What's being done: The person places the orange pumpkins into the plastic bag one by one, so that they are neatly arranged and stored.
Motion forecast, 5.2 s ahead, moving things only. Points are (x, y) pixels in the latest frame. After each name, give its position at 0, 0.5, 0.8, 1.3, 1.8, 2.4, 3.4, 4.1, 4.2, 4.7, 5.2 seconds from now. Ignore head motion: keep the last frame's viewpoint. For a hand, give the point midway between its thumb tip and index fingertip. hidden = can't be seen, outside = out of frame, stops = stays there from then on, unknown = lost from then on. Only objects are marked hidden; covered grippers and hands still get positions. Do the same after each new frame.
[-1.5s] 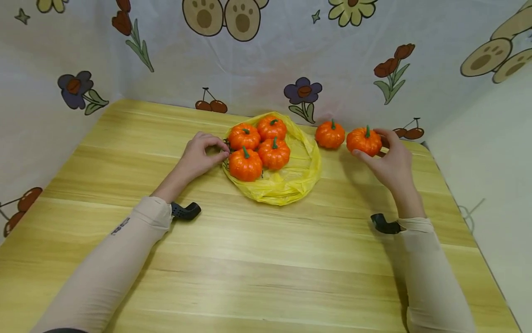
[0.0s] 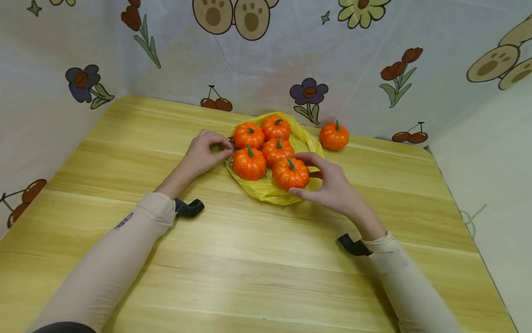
small orange pumpkin: (291, 174) (285, 180) stops
small orange pumpkin: (334, 137) (334, 137) (334, 137) (334, 137) (334, 137) (334, 137) (334, 136) (334, 137) (334, 137) (337, 138) (321, 144)
right hand: (295, 174) (289, 181) (290, 183) (290, 182) (302, 170) (342, 140) (340, 131) (339, 135) (339, 135) (343, 136) (326, 143)

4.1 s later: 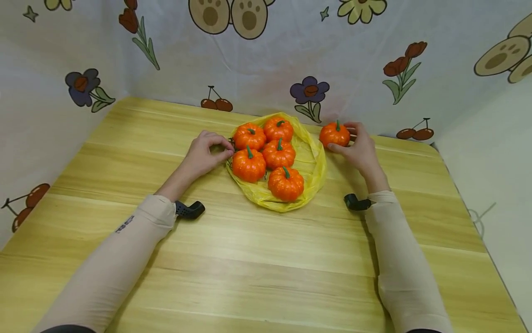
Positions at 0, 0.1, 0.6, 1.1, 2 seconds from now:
small orange pumpkin: (335, 136) (335, 136) (338, 137) (321, 144) (310, 156)
right hand: (341, 134) (341, 134) (345, 135) (327, 142) (315, 154)

